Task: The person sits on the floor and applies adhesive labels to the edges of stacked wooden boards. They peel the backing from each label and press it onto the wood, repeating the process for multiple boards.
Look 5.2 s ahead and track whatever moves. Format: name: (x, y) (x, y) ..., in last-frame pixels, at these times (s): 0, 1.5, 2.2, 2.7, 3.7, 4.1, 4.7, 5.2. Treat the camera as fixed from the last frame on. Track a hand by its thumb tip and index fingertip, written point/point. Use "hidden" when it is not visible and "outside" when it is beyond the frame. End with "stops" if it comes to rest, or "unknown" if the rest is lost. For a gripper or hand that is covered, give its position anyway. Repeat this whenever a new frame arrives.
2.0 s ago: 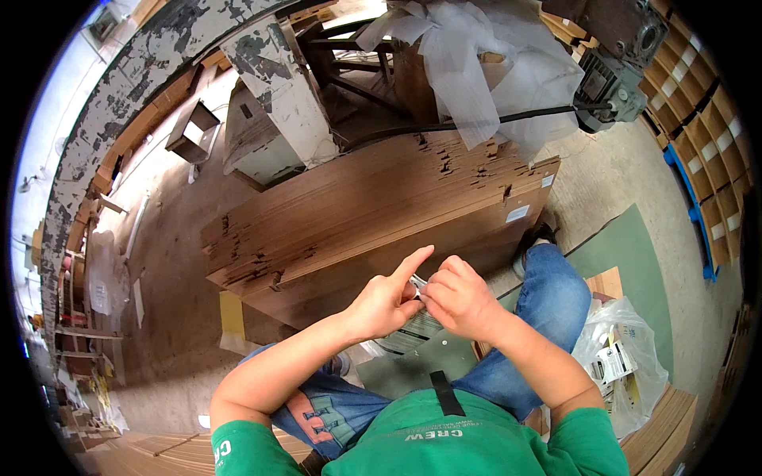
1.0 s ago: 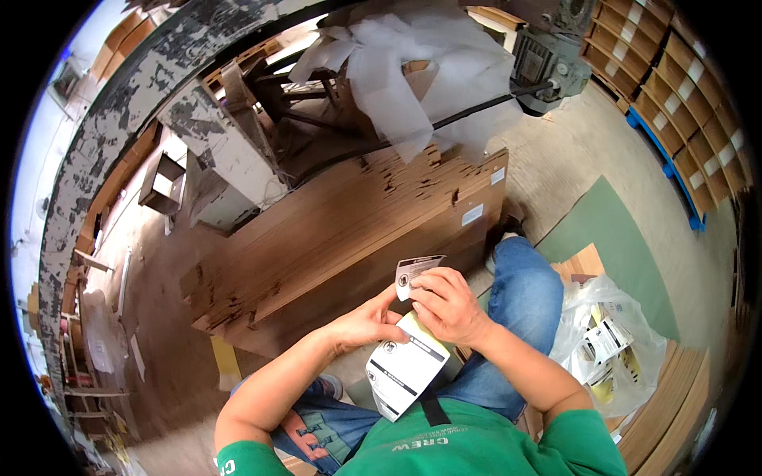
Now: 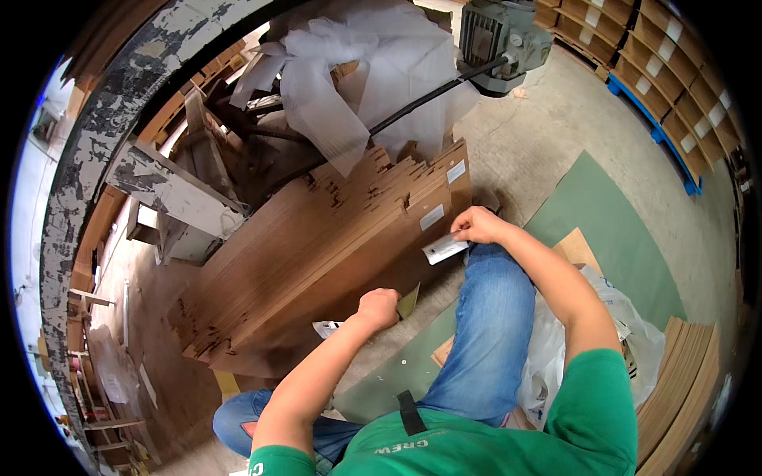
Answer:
label strip with yellow backing: (402, 309) (320, 359) (287, 303) (342, 295) (398, 347) (410, 350) (392, 348) (425, 311)
white warning label: (445, 248) (433, 237) hidden hidden hidden hidden hidden hidden
white warning label: hidden hidden (269, 294) (334, 292) (373, 331) (378, 328) (448, 240) (435, 232)
white warning label: hidden hidden (310, 324) (358, 320) (405, 356) (411, 353) hidden hidden
white warning label: hidden hidden (349, 356) (374, 365) (421, 379) (432, 380) hidden hidden
thin notched wooden board: (355, 286) (352, 288) (360, 354) (370, 341) stops
left hand: (394, 313)/(397, 301) (308, 363)/(307, 356) (258, 298)/(255, 283) (330, 296)/(302, 263) (335, 300)/(376, 297) (333, 289)/(379, 294) (390, 308)/(395, 293) (425, 273)/(429, 230)
right hand: (458, 240)/(455, 233) (436, 190)/(453, 193) (474, 241)/(478, 241) (357, 292)/(354, 287) (379, 313)/(374, 307) (380, 314)/(376, 312) (451, 228)/(447, 225) (439, 221)/(438, 217)

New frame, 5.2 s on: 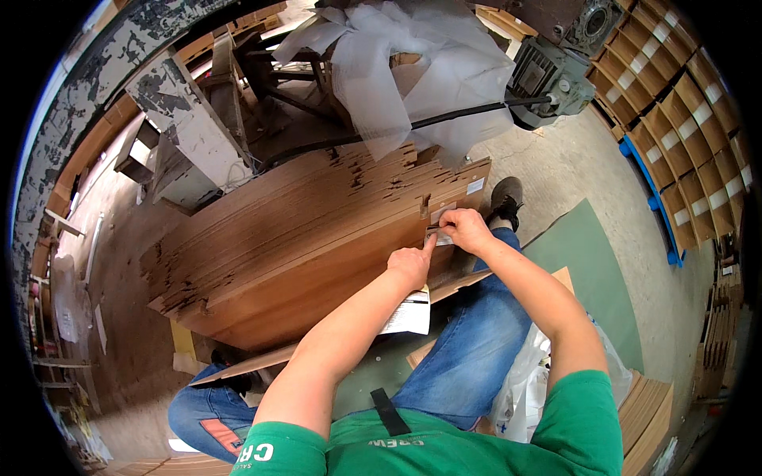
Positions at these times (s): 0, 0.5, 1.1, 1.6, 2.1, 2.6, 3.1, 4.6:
label strip with yellow backing: (411, 312) (410, 309) (415, 308) (393, 322) (363, 346) (308, 309) (289, 249) (353, 310)
white warning label: hidden hidden hidden (394, 340) (363, 350) (318, 326) hidden (350, 287)
white warning label: hidden hidden hidden hidden (363, 388) (340, 353) hidden hidden
thin notched wooden board: (343, 274) (343, 274) (343, 274) (343, 274) (343, 274) (347, 270) (359, 325) (371, 325)
left hand: (419, 275)/(432, 234) (416, 268)/(428, 244) (417, 268)/(427, 236) (389, 282)/(385, 246) (358, 297)/(359, 277) (274, 276)/(273, 259) (286, 270)/(276, 232) (311, 249)/(355, 268)
right hand: (445, 228)/(445, 223) (442, 231)/(442, 227) (450, 262)/(453, 256) (462, 231)/(463, 232) (428, 233)/(430, 230) (458, 190)/(465, 192) (473, 264)/(482, 265) (373, 292)/(372, 284)

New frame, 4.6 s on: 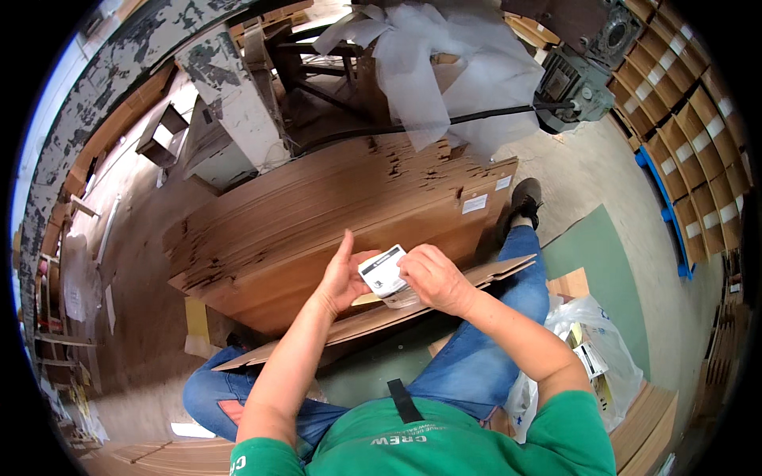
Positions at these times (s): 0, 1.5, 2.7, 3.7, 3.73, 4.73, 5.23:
label strip with yellow backing: (383, 295) (397, 254) (363, 258) (293, 244) (302, 243) (365, 270) (369, 299)
white warning label: (385, 271) (465, 232) (464, 225) hidden hidden hidden hidden
white warning label: hidden (382, 263) hidden hidden hidden (363, 263) (367, 286)
thin notched wooden board: (357, 264) (357, 264) (373, 256) (383, 309) (385, 310) (377, 317) (377, 317)
left hand: (347, 232)/(387, 256) (434, 258)/(457, 228) (393, 278)/(415, 238) (286, 263)/(278, 227) (294, 263)/(284, 225) (361, 279)/(361, 252) (337, 250)/(373, 270)
right hand: (408, 276)/(408, 268) (471, 221)/(469, 218) (496, 200)/(498, 200) (508, 234)/(511, 238) (503, 238)/(506, 240) (384, 264)/(380, 242) (386, 289)/(384, 283)

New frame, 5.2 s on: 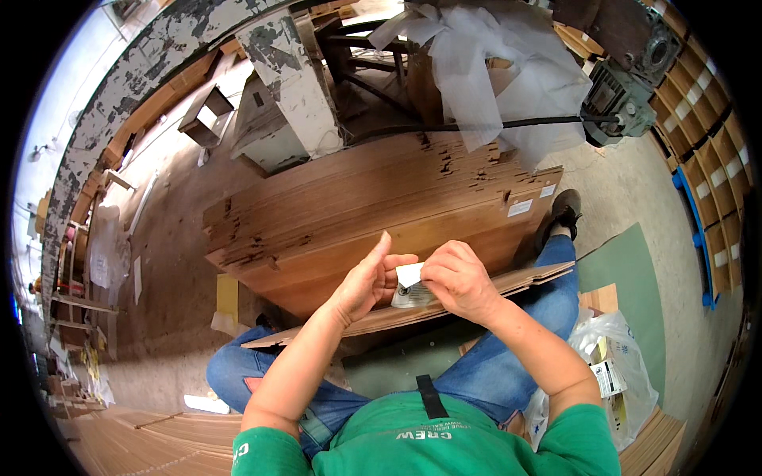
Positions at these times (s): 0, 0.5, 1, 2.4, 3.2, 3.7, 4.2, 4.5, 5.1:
label strip with yellow backing: (412, 289) (198, 300) hidden hidden hidden hidden (184, 408) (184, 408) hidden
white warning label: (411, 276) (454, 230) (461, 252) (510, 229) stops
left hand: (385, 238)/(417, 262) (193, 298)/(194, 297) (398, 252)/(390, 232) (496, 241)/(492, 237) (507, 264)/(509, 254) (468, 276)/(468, 260) (441, 304)/(428, 301) (421, 325)/(407, 318) (274, 266)/(257, 281)
right hand: (429, 281)/(428, 274) (473, 227)/(476, 222) (472, 251)/(473, 240) (520, 219)/(528, 217) (520, 216)/(529, 214) (518, 233)/(527, 232) (545, 229)/(543, 224) (577, 248)/(577, 241) (620, 307)/(620, 303)

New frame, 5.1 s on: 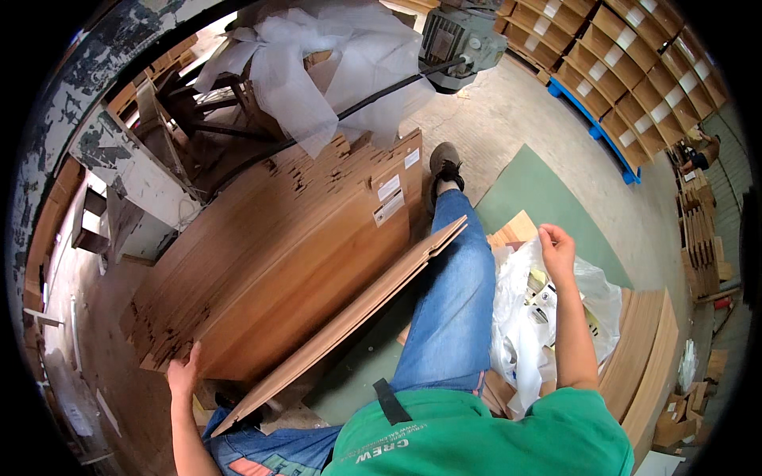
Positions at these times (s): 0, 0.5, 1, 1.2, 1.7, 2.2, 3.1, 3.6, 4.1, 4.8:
folded warning label strip: hidden (559, 294) (553, 299) (557, 299) (564, 289) (516, 180) (296, 251) (303, 272) (285, 285) (298, 294)
white warning label: hidden hidden hidden hidden hidden hidden (305, 241) (302, 258) (284, 271) (304, 284)
thin notched wooden board: (304, 289) (304, 289) (304, 289) (304, 289) (303, 288) (312, 284) (352, 315) stops
left hand: (199, 348)/(194, 368) (184, 346)/(191, 368) (187, 347)/(193, 355) (201, 353)/(201, 355) (192, 365)/(193, 365) (184, 357)/(189, 370) (253, 311)/(257, 303) (312, 308)/(276, 254) (305, 306)/(297, 281) (309, 308)/(309, 275)
right hand: (538, 229)/(537, 225) (549, 234)/(545, 233) (559, 305)/(560, 313) (559, 303)/(560, 304) (585, 289)/(591, 290) (557, 186)/(543, 183) (329, 240)/(321, 225) (317, 239)/(311, 235) (316, 293)/(301, 240) (317, 297)/(307, 289)

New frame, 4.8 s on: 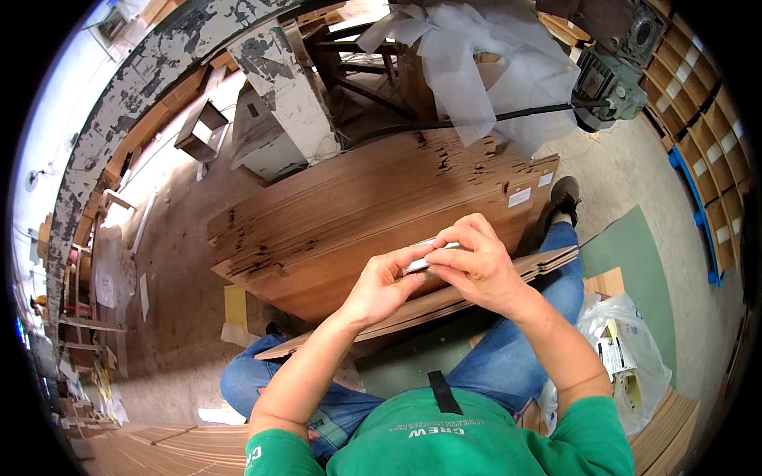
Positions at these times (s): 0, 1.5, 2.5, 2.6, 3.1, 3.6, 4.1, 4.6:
white warning label: (431, 253) (518, 226) (518, 215) (518, 215) (517, 217) (517, 224) (510, 225) (508, 220)
left hand: (425, 277)/(436, 248) (475, 262)/(497, 232) (479, 245)/(502, 215) (479, 245)/(502, 215) (477, 247)/(500, 214) (470, 247)/(486, 228) (468, 250)/(491, 230) (470, 249)/(496, 220)
right hand: (439, 269)/(435, 258) (522, 218)/(520, 214) (539, 208)/(543, 204) (545, 215)/(550, 212) (531, 216)/(536, 207) (530, 225)/(535, 221) (522, 225)/(526, 220) (520, 216)/(524, 212)

